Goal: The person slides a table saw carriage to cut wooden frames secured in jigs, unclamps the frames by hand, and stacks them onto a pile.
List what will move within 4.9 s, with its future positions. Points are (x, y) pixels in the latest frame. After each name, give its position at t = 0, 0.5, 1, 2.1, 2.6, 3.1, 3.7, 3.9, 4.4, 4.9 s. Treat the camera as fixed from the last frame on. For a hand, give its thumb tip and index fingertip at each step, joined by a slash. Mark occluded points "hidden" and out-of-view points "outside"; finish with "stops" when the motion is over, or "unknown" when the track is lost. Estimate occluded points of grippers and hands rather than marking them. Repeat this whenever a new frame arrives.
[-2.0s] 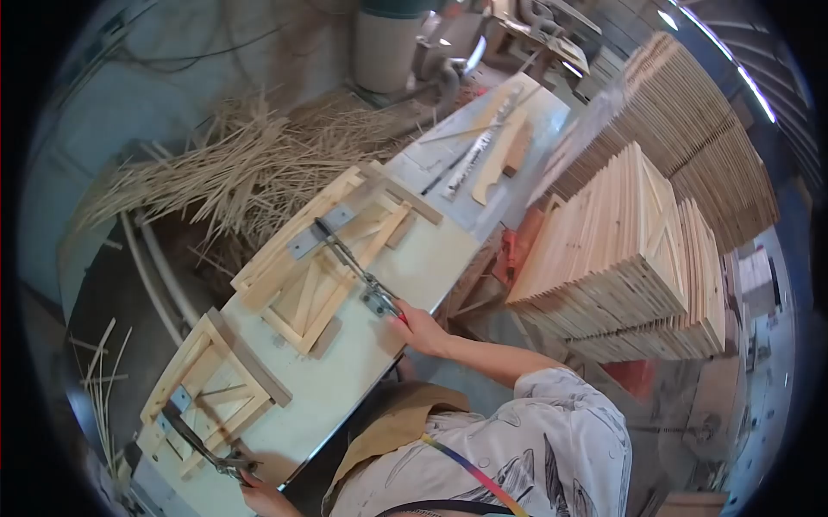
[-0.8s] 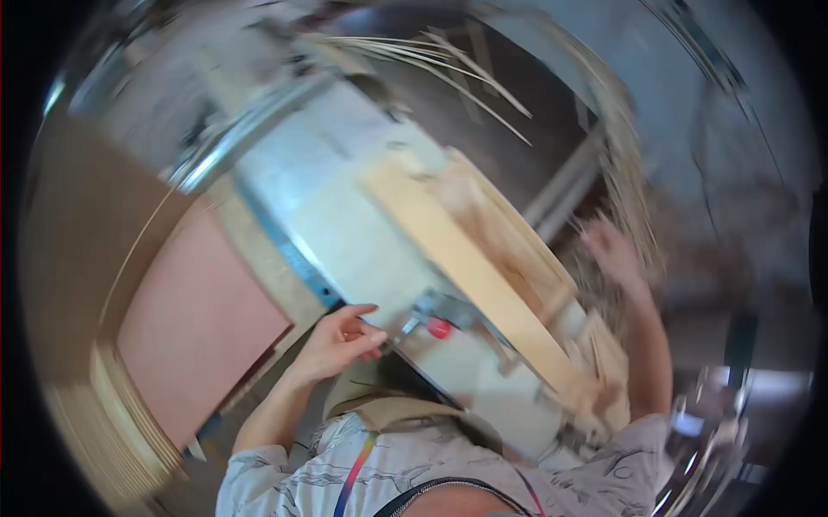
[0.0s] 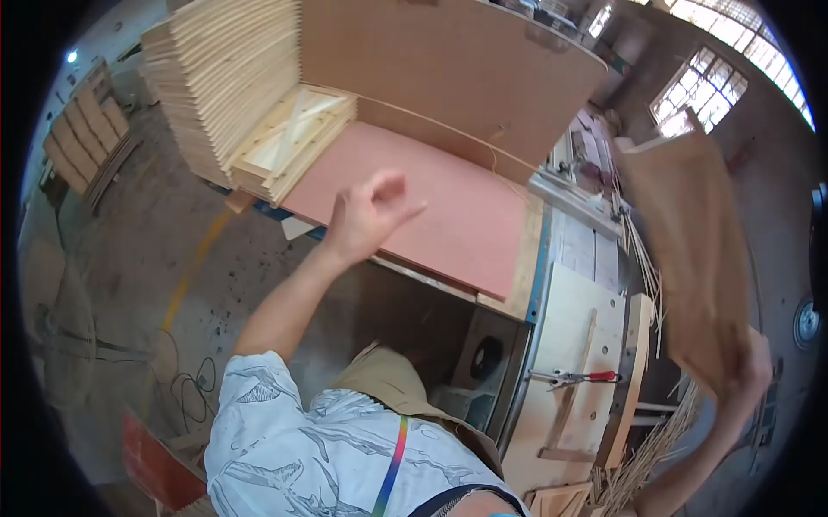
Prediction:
red-handled toggle clamp with wooden bar: (608, 379) (608, 379) (608, 379) (608, 379) (608, 379) (608, 379) (608, 379) (608, 379) (587, 443) (592, 434)
X-braced wooden frame: (686, 252) (354, 230) (320, 165) (270, 171) stops
X-braced wooden frame: (563, 501) (563, 501) (563, 501) (563, 501) (563, 501) outside (714, 493) (693, 449) (580, 418) (564, 426)
left hand: (426, 209)/(410, 180) (274, 227)/(284, 206) (264, 175)/(271, 178) (318, 301)/(322, 297) outside outside (722, 472)/(720, 463) (705, 423)/(698, 424) (640, 459)/(645, 455) (607, 466)/(605, 454)
right hand: (743, 344)/(748, 322) (375, 155)/(381, 127) (350, 124)/(359, 127) (384, 340)/(387, 339) outside outside (720, 512)/(719, 512) (712, 469)/(714, 468) (642, 441)/(647, 436) (632, 458)/(635, 453)

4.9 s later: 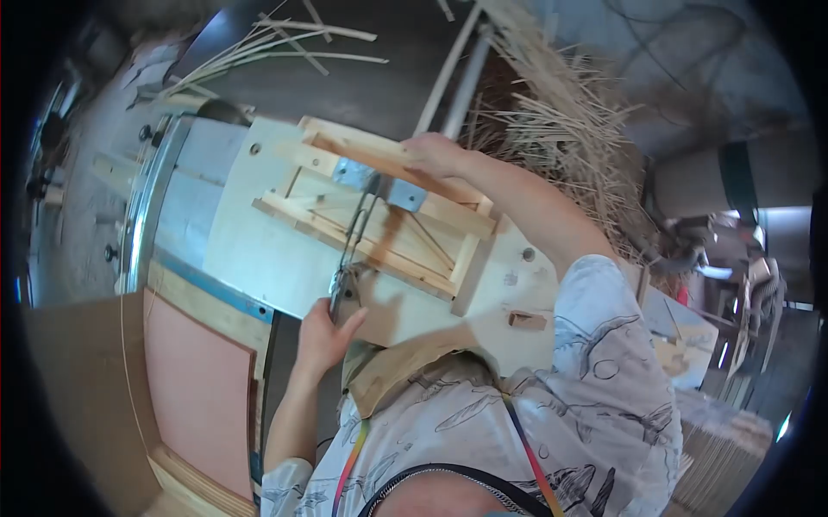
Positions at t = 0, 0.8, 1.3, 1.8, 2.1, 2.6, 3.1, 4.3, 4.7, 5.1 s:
sliding saw carriage with jig board: (498, 304) (498, 304) (498, 304) (498, 304) (498, 304) (498, 304) (498, 304) (528, 422) (477, 444) (341, 407)
red-handled toggle clamp with wooden bar: (358, 233) (348, 273) (343, 296) stops
red-handled toggle clamp with wooden bar: (597, 328) (597, 328) (597, 328) (597, 328) (629, 374) (632, 365) (636, 333) (597, 366) stops
X-braced wooden frame: (378, 217) (414, 243) stops
X-braced wooden frame: hidden outside outside (705, 288) (683, 219) (605, 262) (612, 271) (572, 311) stops
left hand: (361, 316)/(339, 311) outside outside (749, 442)/(753, 416) (775, 306)/(756, 302) (694, 274)/(687, 263) (691, 278)/(678, 266) (395, 441)/(381, 438) (355, 451)/(348, 445) (212, 386)/(222, 394)
right hand: (414, 169)/(412, 151) outside unknown

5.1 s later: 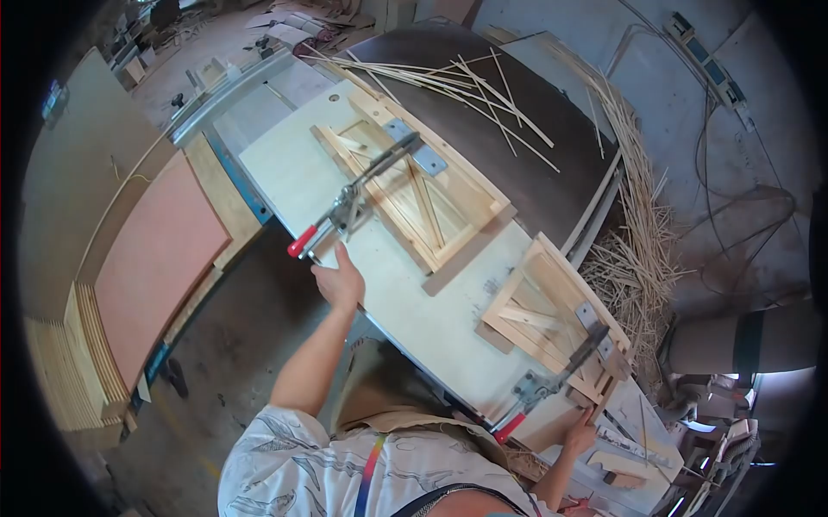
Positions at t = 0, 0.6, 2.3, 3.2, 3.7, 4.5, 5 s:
sliding saw carriage with jig board: (459, 330) (454, 335) hidden (538, 429) (519, 402) (523, 399) hidden
red-handled toggle clamp with wooden bar: (369, 178) (369, 178) (369, 178) (369, 178) (471, 314) (526, 331) (562, 413)
red-handled toggle clamp with wooden bar: (563, 375) (563, 375) (563, 375) (563, 375) (624, 448) (637, 441) (645, 474)
left hand: (348, 244)/(333, 266) (350, 357)/(353, 353) unknown
right hand: (596, 406)/(588, 426) (520, 398)/(528, 405) unknown

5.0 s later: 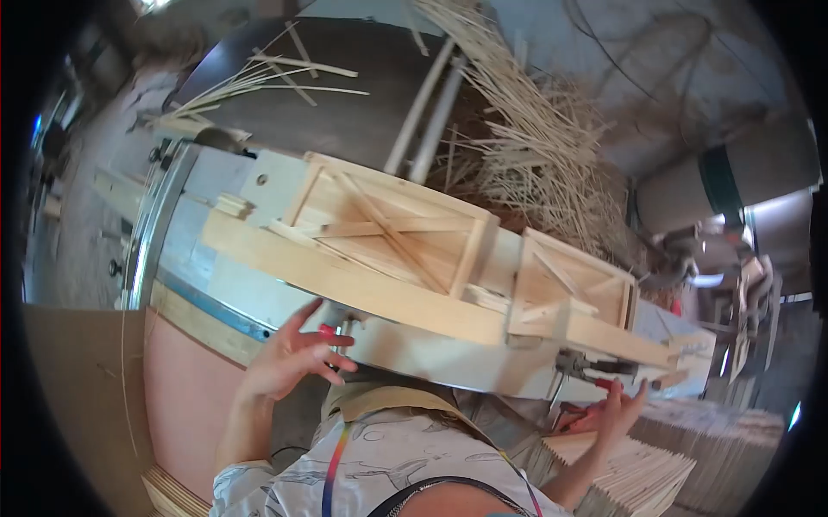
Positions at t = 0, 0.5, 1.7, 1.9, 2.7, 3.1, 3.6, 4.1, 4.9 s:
red-handled toggle clamp with wooden bar: (343, 304) (383, 409) stops
red-handled toggle clamp with wooden bar: (595, 362) hidden hidden hidden hidden hidden (664, 342) stops
X-braced wooden frame: (386, 230) (404, 265) outside outside outside outside stops
X-braced wooden frame: (572, 295) (572, 295) (572, 295) (572, 295) (572, 295) (572, 295) (572, 295) (606, 255) (579, 90)
left hand: (331, 342)/(323, 299) (277, 463)/(274, 439) outside outside outside outside (607, 201)/(592, 182) (603, 237)/(600, 214) (195, 226)/(213, 221)
right hand: (624, 384)/(643, 377) (454, 219)/(451, 196) unknown

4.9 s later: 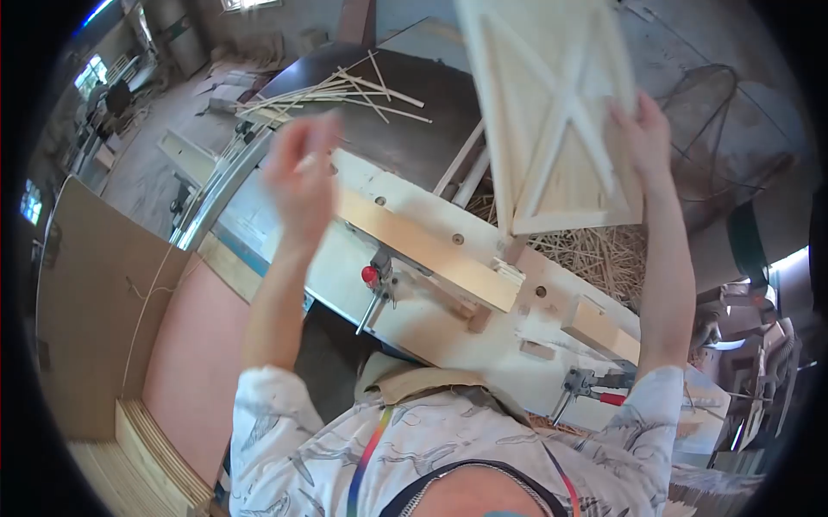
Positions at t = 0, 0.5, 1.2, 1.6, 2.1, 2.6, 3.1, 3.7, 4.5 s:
red-handled toggle clamp with wooden bar: (388, 265) (378, 277) (399, 237) (457, 239) stops
red-handled toggle clamp with wooden bar: (602, 375) (602, 375) (602, 375) (602, 375) (602, 375) (602, 375) (623, 343) (601, 303) (242, 172)
X-braced wooden frame: (559, 103) (427, 218) (432, 224) (493, 229) stops
X-braced wooden frame: (683, 511) (683, 511) (683, 511) (683, 511) (700, 515) (685, 190) (644, 263) (642, 287) (348, 180)
left hand: (336, 122)/(340, 129) (386, 282)/(376, 269) (392, 300)/(372, 298) (515, 212)/(508, 189) (652, 284)/(655, 281) (659, 162)/(658, 154) (620, 239)/(614, 233) (624, 261)/(612, 251) (391, 318)/(382, 323)
right hand: (618, 105)/(621, 91) (457, 190)/(453, 177) (487, 204)/(480, 189) (661, 380)/(679, 374) (665, 504)/(686, 496) (667, 361)/(685, 357) (641, 353)/(644, 362) (597, 378)/(599, 383) (644, 368)/(642, 390)

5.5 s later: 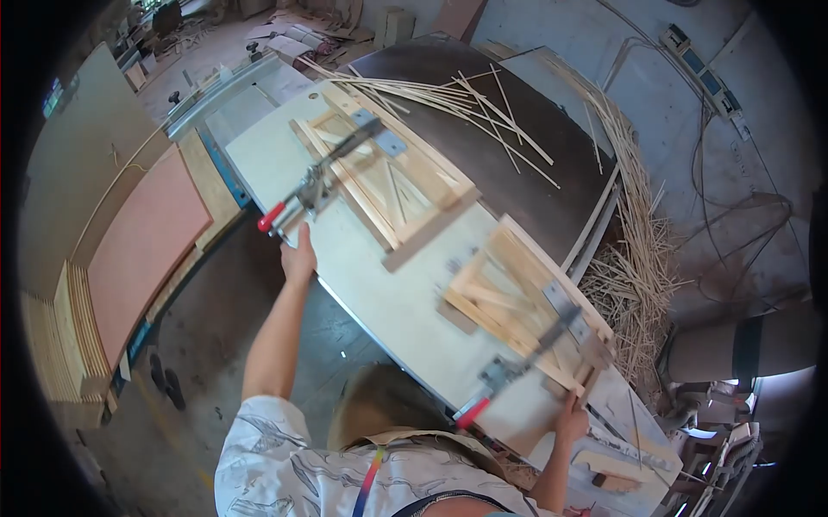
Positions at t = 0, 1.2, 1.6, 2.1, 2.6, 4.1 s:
sliding saw carriage with jig board: (433, 323) (396, 274) (429, 275) (559, 361) (530, 368) (539, 386)
red-handled toggle clamp with wooden bar: (330, 162) (330, 162) (330, 162) (330, 162) (330, 162) (509, 285)
red-handled toggle clamp with wooden bar: (530, 355) (530, 355) (530, 355) (530, 355) (530, 355) (603, 405)
left hand: (312, 231)/(301, 238) (311, 235)/(300, 263) (300, 224)/(288, 242) (393, 223)/(376, 207) (431, 346)/(411, 355) (437, 315)/(423, 320)
right hand: (580, 390)/(578, 414) (585, 482)/(566, 487) (586, 475)/(565, 477) (611, 461)/(595, 465) (622, 482)/(616, 490) (571, 447)/(578, 444)

